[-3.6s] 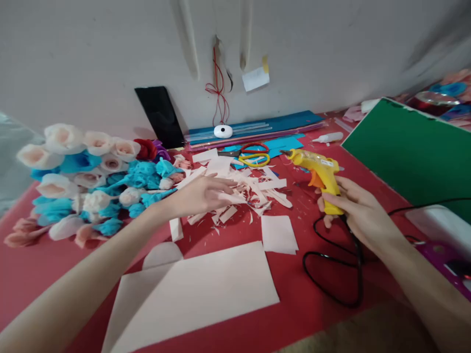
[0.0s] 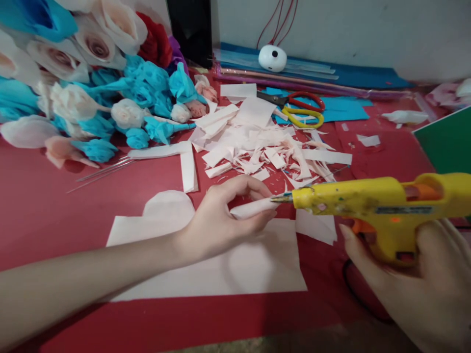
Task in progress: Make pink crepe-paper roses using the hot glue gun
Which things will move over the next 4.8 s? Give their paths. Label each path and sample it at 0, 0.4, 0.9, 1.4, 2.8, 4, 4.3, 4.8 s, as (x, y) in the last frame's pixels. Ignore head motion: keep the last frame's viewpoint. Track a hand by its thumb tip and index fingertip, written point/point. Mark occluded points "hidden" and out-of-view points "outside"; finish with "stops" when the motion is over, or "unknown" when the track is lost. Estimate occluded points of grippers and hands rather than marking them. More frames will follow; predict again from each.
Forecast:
yellow hot glue gun: (388, 209) (392, 207) (403, 201) hidden (406, 208) stops
right hand: (353, 221)/(393, 243) (353, 220)/(400, 245) (357, 219)/(413, 249) unknown

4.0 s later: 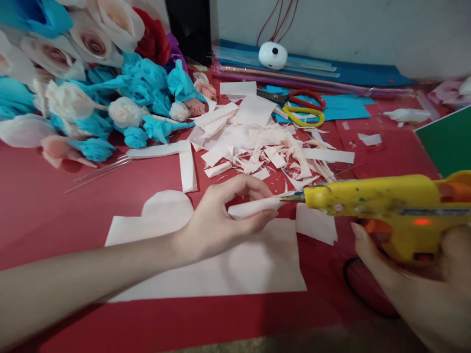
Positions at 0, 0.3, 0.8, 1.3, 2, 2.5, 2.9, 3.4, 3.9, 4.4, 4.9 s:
yellow hot glue gun: (411, 209) (409, 208) (410, 207) (427, 202) (454, 195) (441, 160) (424, 169) hidden hidden hidden hidden
pink paper rose on wire stem: (254, 207) (254, 207) (254, 207) (255, 208) (257, 205) (258, 207) (260, 209) (266, 215) (264, 212) (274, 253) hidden
left hand: (272, 211)/(268, 203) (272, 210)/(268, 202) (272, 210)/(268, 202) (272, 212)/(268, 202) (269, 208)/(266, 202) (271, 207)/(269, 199) (279, 214)/(286, 206) (288, 224)/(296, 212) (291, 221)/(304, 208) unknown
right hand: (349, 226)/(392, 230) (352, 227)/(401, 237) (358, 218)/(404, 240) unknown

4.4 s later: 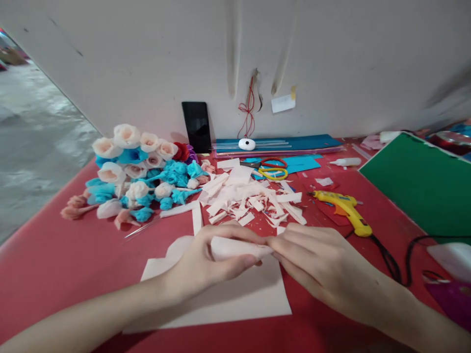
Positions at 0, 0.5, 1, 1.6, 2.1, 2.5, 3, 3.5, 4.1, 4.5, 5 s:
pink paper rose on wire stem: (237, 250) (236, 255) (237, 261) (239, 258) (241, 226) (241, 226) (243, 227) (243, 227) (239, 222) (246, 220) (212, 187)
left hand: (256, 258)/(264, 247) (255, 264)/(263, 253) (252, 269)/(267, 263) (251, 266)/(260, 227) (250, 240)/(245, 200) (251, 240)/(245, 201) (250, 242)/(247, 201) (251, 245)/(249, 202) (248, 238)/(242, 197) (258, 243)/(258, 247) (224, 206)/(226, 212)
right hand: (285, 253)/(270, 255) (289, 258)/(272, 261) (296, 261)/(271, 250) (265, 260)/(262, 264) (255, 253)/(261, 269) (251, 252)/(264, 270) (255, 240)/(268, 271) (260, 240)/(268, 269) (253, 254)/(262, 270) (253, 246)/(259, 268) (255, 248)/(251, 267)

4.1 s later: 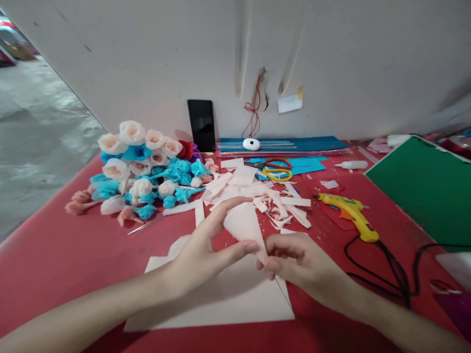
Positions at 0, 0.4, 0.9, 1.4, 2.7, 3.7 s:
pink paper rose on wire stem: (245, 224) (252, 222) (218, 186) (210, 172) (255, 243) (274, 230)
left hand: (254, 240)/(248, 198) (264, 246)/(263, 250) (230, 206)/(231, 212) (221, 194)/(225, 198) (257, 254)/(258, 258) (260, 257)/(258, 211)
right hand: (259, 258)/(268, 274) (259, 249)/(265, 272) (261, 251)/(256, 270) (280, 209)/(275, 198) (257, 254)/(257, 270) (260, 247)/(259, 251)

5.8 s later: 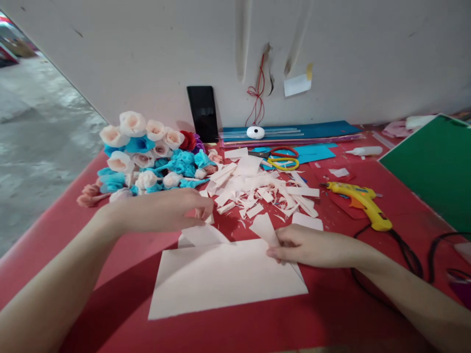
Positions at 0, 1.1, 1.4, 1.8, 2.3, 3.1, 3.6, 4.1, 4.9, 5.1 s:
pink paper rose on wire stem: (265, 229) (329, 201) (284, 267) (269, 261) (304, 222) (260, 225) (253, 248) (247, 270) (239, 313) (245, 278)
rounded pink paper petal: (205, 233) (253, 197) (248, 192) (276, 235) (252, 202) (242, 232) (242, 218) (242, 220) (244, 231) (246, 240)
large pink crepe-paper sheet: (224, 277) (224, 277) (224, 277) (224, 277) (224, 277) (224, 277) (220, 283) (216, 287) (209, 286) (215, 279)
left hand: (201, 213)/(203, 221) (247, 208)/(252, 211) (240, 204)/(238, 227) (268, 253)/(296, 242) (243, 206)/(251, 223) (234, 231)/(238, 234) (236, 213)/(236, 216) (237, 213)/(237, 213) (241, 225)/(233, 228) (238, 230)/(243, 225)
right hand: (269, 250)/(281, 261) (283, 216)/(271, 216) (272, 244)/(258, 238) (262, 258)/(251, 257) (276, 234)/(273, 250) (267, 240)/(276, 254) unknown

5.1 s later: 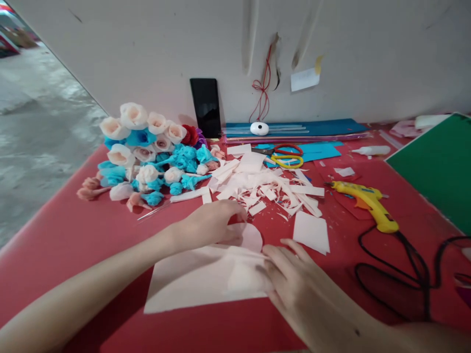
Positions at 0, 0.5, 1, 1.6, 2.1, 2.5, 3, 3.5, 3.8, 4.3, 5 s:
pink paper rose on wire stem: (247, 277) (260, 228) (263, 220) (266, 227) (265, 225) (263, 220) (263, 218) (263, 224) (265, 223) (265, 225) (262, 228)
rounded pink paper petal: (249, 238) (226, 231) (226, 231) hidden hidden hidden hidden hidden hidden hidden hidden
large pink crepe-paper sheet: (217, 277) (235, 287) stops
left hand: (240, 228)/(245, 223) (256, 231)/(253, 217) (251, 226)/(253, 213) (258, 230)/(259, 233) (260, 233)/(265, 235) (259, 226)/(262, 230) (256, 224)/(260, 228) (253, 228)/(263, 238) (253, 226)/(260, 235) (253, 222)/(256, 234) (251, 225)/(254, 241)
right hand: (275, 272)/(262, 277) (282, 239)/(284, 255) (278, 236)/(273, 225) (275, 247)/(272, 231) (273, 243)/(271, 234) (271, 240)/(273, 234) (271, 236)/(269, 232) (268, 241)/(267, 242) (270, 237)/(270, 244) (276, 237)/(277, 254) (272, 247)/(268, 223)

